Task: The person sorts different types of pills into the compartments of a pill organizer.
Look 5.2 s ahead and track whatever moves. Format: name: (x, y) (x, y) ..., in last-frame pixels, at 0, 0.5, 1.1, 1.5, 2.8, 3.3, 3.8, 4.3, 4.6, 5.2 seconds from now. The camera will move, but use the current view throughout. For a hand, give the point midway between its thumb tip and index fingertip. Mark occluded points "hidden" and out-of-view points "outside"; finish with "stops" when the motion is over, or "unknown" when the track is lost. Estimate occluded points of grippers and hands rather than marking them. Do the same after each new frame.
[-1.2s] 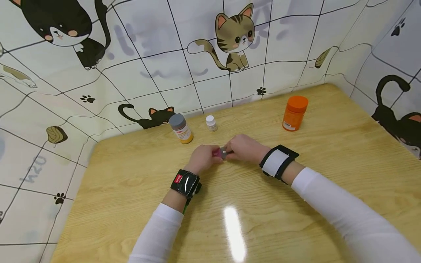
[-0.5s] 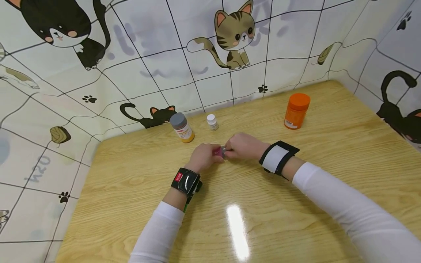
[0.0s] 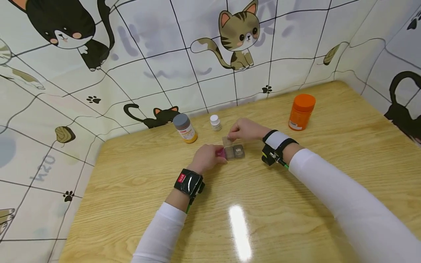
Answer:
pink and gray pill organizer: (230, 152) (227, 150) (227, 152) (225, 156) (215, 156) stops
pill bottle with white and yellow label: (187, 132) (187, 132) (187, 132) (187, 132) (186, 133) (186, 132) (225, 164) (233, 180) stops
gray bottle cap with orange inside: (181, 121) (181, 121) (181, 121) (181, 121) (180, 121) (178, 119) (219, 148) (230, 166) stops
left hand: (229, 155) (229, 155) (228, 154) (227, 155) (182, 126) (187, 123) (226, 154) (235, 172) stops
right hand: (231, 139) (231, 136) (238, 127) (247, 140) (242, 179) (242, 180) (250, 168) (251, 170) (249, 167) (227, 166)

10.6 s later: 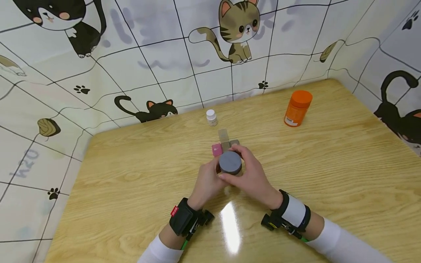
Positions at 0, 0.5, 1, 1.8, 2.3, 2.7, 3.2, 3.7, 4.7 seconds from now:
gray bottle cap with orange inside: (230, 162) (230, 162) (230, 162) (230, 162) (231, 162) (231, 162) (231, 162) (231, 162) (289, 141)
right hand: (229, 161) (230, 161) (231, 161) (231, 163) (231, 162) (232, 163) (232, 163) (230, 163) (282, 139)

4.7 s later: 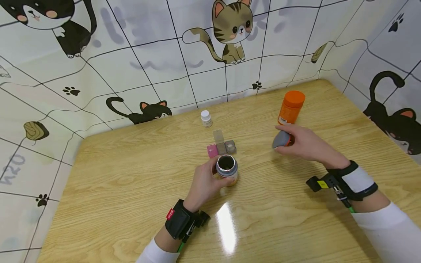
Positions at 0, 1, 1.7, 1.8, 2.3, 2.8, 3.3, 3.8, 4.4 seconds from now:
pill bottle with white and yellow label: (228, 171) (228, 170) (228, 168) (228, 169) (228, 169) (235, 151) (235, 140) (230, 137) (229, 134)
gray bottle cap with orange inside: (283, 140) (298, 142) (303, 143) stops
left hand: (234, 170) (234, 170) (233, 169) (228, 169) (216, 151) stops
right hand: (277, 139) (282, 147) (226, 170) (227, 171) (227, 171) (234, 153) (237, 138) (230, 133) (227, 132)

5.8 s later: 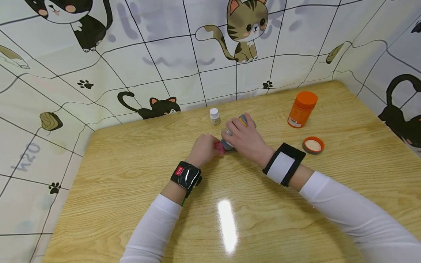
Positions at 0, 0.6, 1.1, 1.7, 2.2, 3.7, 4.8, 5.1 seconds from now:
pill bottle with white and yellow label: (236, 132) (239, 136) (246, 149) (238, 166) stops
gray bottle cap with orange inside: (313, 145) (313, 145) (313, 145) (313, 145) (313, 145) hidden (253, 153) (245, 155)
left hand: (225, 151) (225, 150) (225, 150) (225, 150) (224, 148) (244, 166) stops
right hand: (233, 133) (240, 133) (246, 151) (237, 166) (237, 166) unknown

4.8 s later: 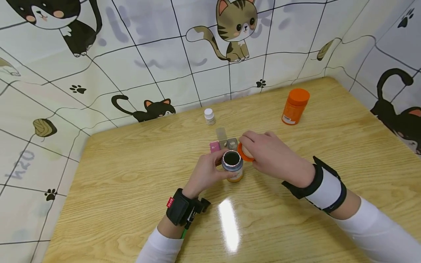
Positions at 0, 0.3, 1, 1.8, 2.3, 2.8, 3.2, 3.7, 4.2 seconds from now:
gray bottle cap with orange inside: (246, 152) (238, 154) (230, 159) stops
right hand: (250, 151) (236, 154) (228, 162) (229, 164) (226, 162) (231, 147) (231, 157) (230, 153) (232, 161)

